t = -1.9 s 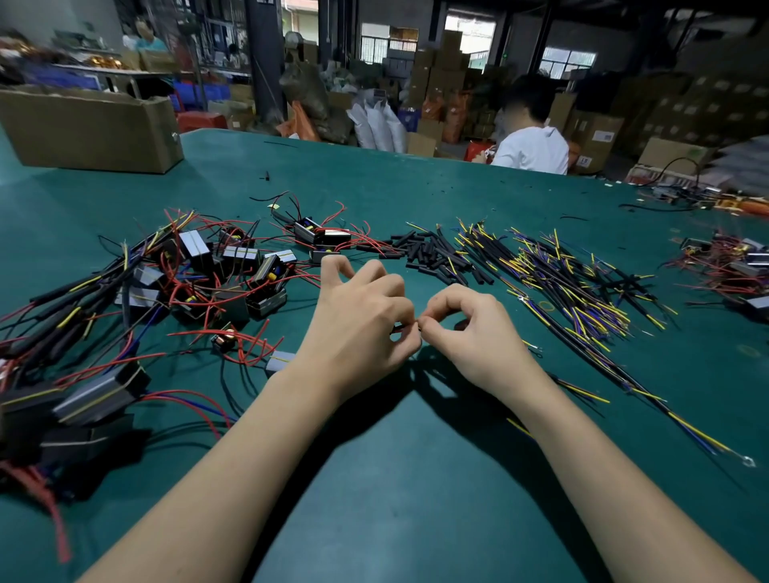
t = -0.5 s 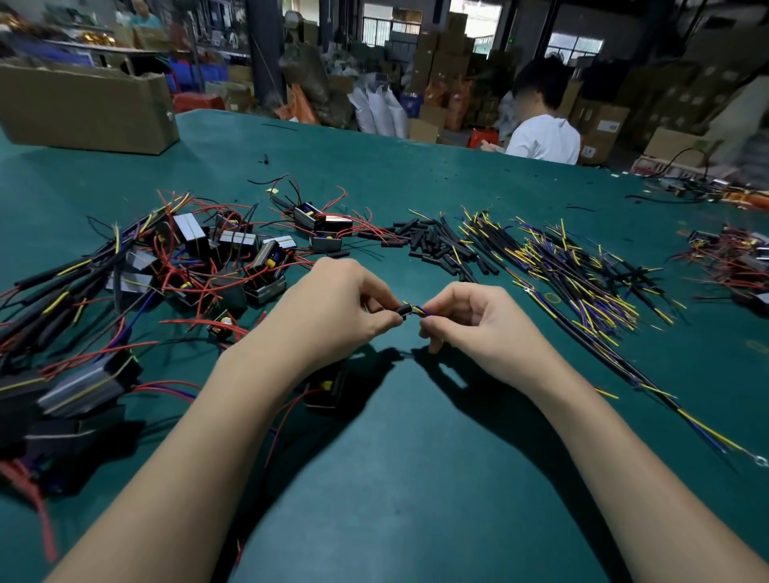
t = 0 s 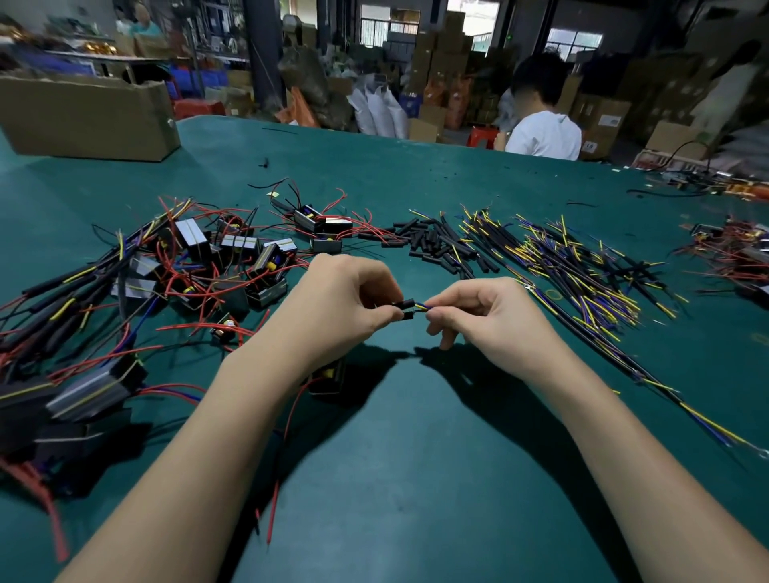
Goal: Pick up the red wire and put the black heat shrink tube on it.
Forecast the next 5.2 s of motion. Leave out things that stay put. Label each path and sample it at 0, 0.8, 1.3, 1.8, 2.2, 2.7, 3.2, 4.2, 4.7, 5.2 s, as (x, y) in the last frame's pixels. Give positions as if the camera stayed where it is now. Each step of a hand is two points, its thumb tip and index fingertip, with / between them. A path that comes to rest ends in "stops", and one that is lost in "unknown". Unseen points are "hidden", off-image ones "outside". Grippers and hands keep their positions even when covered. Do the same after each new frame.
driver module assembly with red wires and sleeved cable: (327, 376) (316, 378) (314, 380) (315, 380) (317, 380) (317, 384) (311, 385) hidden outside outside
left hand: (399, 310)/(403, 305) (378, 289)/(382, 289) (395, 315)/(393, 329) (398, 323)/(397, 334) (407, 328)/(406, 333) (411, 324)/(408, 331) (400, 299)/(405, 324) (458, 319)/(414, 346) unknown
right hand: (427, 312)/(423, 315) (419, 309)/(410, 309) (430, 322)/(424, 319) (429, 320)/(430, 332) (425, 328)/(428, 333) (442, 320)/(440, 321) (417, 344)/(412, 338) outside (84, 278)/(81, 295) (314, 157)/(311, 151)

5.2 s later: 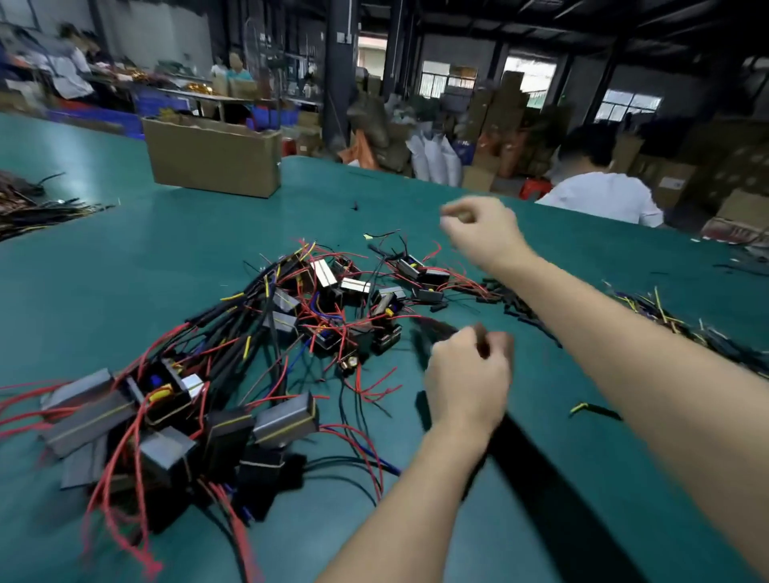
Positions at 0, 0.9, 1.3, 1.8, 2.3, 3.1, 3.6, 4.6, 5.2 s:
driver module pair with red and black wires: (384, 322) (384, 322) (390, 320) (415, 249) (538, 315) (564, 394) (543, 400) (545, 401) (533, 397)
short black heat shrink tube: hidden hidden hidden hidden hidden hidden hidden (560, 296) (518, 307)
left hand: (492, 332)/(480, 365) (446, 320)/(451, 347) (435, 316)/(441, 344) (430, 314)/(439, 339) (447, 299)/(440, 272) (586, 389)/(591, 348) (536, 333)/(555, 327) (547, 340)/(566, 339) (513, 320)/(526, 324)
right hand: (444, 221)/(437, 213) (400, 305)/(370, 290) (363, 281)/(381, 304) (452, 174)/(453, 181) (593, 218)/(586, 237) (590, 353)/(571, 364) (588, 324)/(584, 344) (558, 295)/(556, 291) (559, 304)/(557, 313)

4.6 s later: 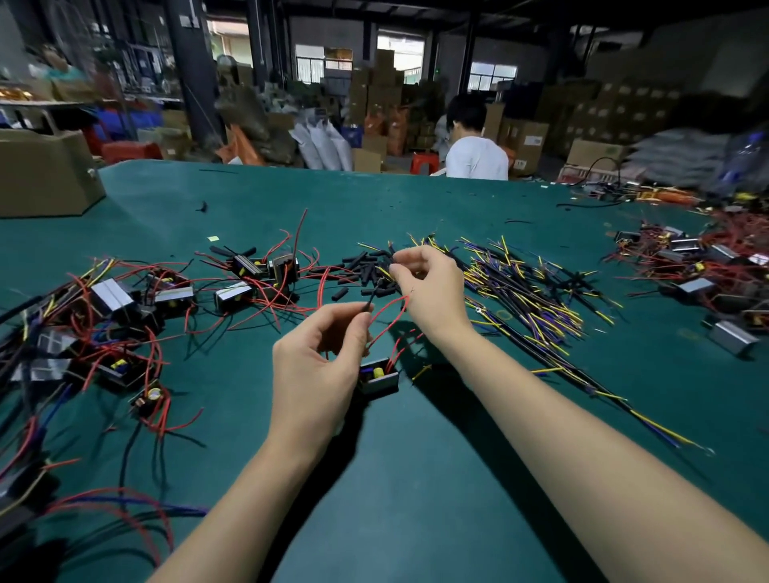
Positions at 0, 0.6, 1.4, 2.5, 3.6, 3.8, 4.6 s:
short black heat shrink tube: (395, 264) (332, 288) hidden hidden hidden hidden hidden
short black heat shrink tube: hidden hidden (389, 275) (367, 284) (352, 317) (360, 318) (346, 348)
left hand: (365, 316)/(378, 310) (330, 303)/(342, 304) (342, 307)/(354, 315) (348, 311)/(359, 316) (364, 324)/(342, 307) (373, 326)/(363, 330) (374, 331)/(369, 325)
right hand: (393, 264)/(390, 260) (408, 271)/(408, 280) (397, 265)/(394, 263) (374, 267)/(375, 269) (354, 311)/(354, 310) (359, 309)/(357, 316) (411, 267)/(411, 271)

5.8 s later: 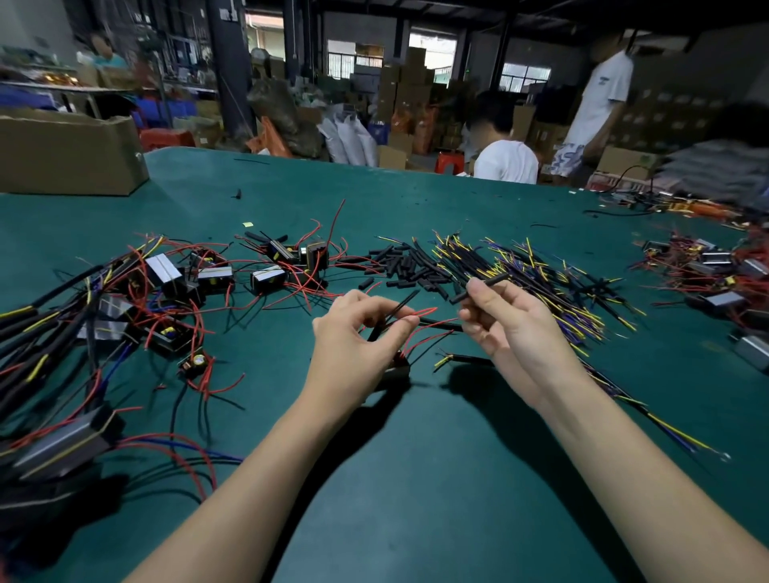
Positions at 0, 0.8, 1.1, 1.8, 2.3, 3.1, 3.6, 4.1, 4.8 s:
driver module pair with red and black wires: (395, 369) (395, 368) (390, 369) (395, 369) (393, 369) (392, 374) (396, 378) (387, 381) (386, 381)
short black heat shrink tube: (377, 329) hidden hidden hidden hidden (289, 351) stops
long black heat shrink tube: (478, 288) (482, 295) (493, 310) (472, 299) (462, 300) (422, 302) (409, 318) (374, 337) (365, 333)
left hand: (419, 314)/(422, 313) (414, 314)/(415, 322) (407, 312)/(408, 324) (416, 322)/(415, 333) (415, 319)/(416, 325) (404, 321)/(406, 320) (410, 329)/(403, 339) (412, 325)/(415, 304) (396, 316)/(400, 320)
right hand: (467, 282)/(475, 291) (441, 297)/(443, 300) (486, 274)/(455, 289) (472, 277)/(452, 294) (457, 289)/(433, 302) (437, 298)/(436, 302) (427, 306)/(424, 295) (428, 305)/(427, 311) (525, 308)/(530, 310)

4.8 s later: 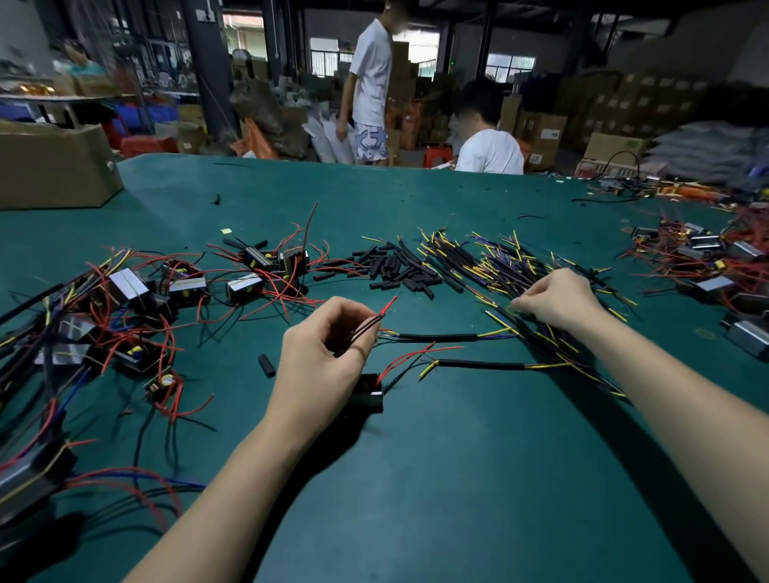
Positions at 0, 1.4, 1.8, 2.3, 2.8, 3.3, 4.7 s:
driver module pair with red and black wires: (365, 392) (354, 377) (362, 386) (363, 393) (370, 401) (379, 394) (378, 427)
long black heat shrink tube: (341, 343) (314, 324) (323, 328) (332, 327) (347, 332) (346, 330) hidden
black sleeved cable with yellow and purple wires: (529, 322) (425, 280) (442, 325) (426, 333) (430, 341) (437, 340) (468, 333)
left hand: (374, 322)/(378, 327) (354, 294)/(360, 291) (369, 303)/(371, 310) (373, 313)/(371, 324) (391, 321)/(398, 326) (387, 311)/(385, 333) (401, 317)/(406, 318)
right hand: (512, 304)/(518, 306) (504, 267)/(501, 257) (526, 299)/(549, 279) (392, 332)/(386, 327) (394, 341)/(380, 323) (393, 333)/(398, 341) (422, 327)/(418, 336)

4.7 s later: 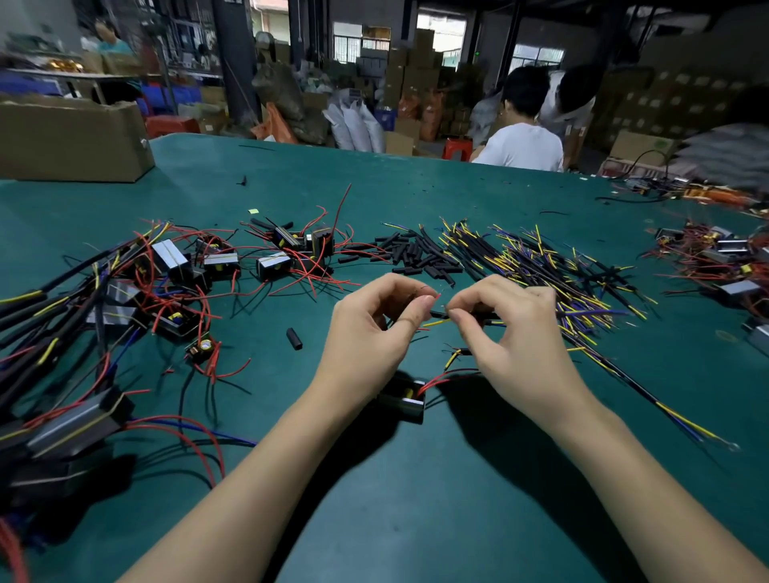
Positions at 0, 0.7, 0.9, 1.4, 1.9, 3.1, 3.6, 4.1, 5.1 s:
driver module pair with red and black wires: (404, 400) (402, 401) (397, 401) (372, 414) (360, 427) (356, 430) (359, 431) (356, 431) (365, 434)
black sleeved cable with yellow and purple wires: (495, 316) (502, 310) (495, 314) (489, 331) (479, 332) (469, 356) (478, 351) (466, 368) (468, 358)
left hand: (430, 298)/(435, 299) (447, 307)/(445, 313) (436, 308)/(436, 320) (434, 322)/(436, 315) (421, 331)/(418, 344) (421, 343)/(416, 354) (419, 339)/(420, 347) (423, 338)/(411, 354) (431, 345)/(415, 366)
right hand: (449, 309)/(445, 317) (450, 309)/(451, 306) (446, 315)/(446, 319) (439, 321)/(442, 326) (431, 330)/(432, 338) (438, 349)/(443, 358) (425, 345)/(427, 353) (419, 346)/(427, 358) (427, 347)/(437, 359)

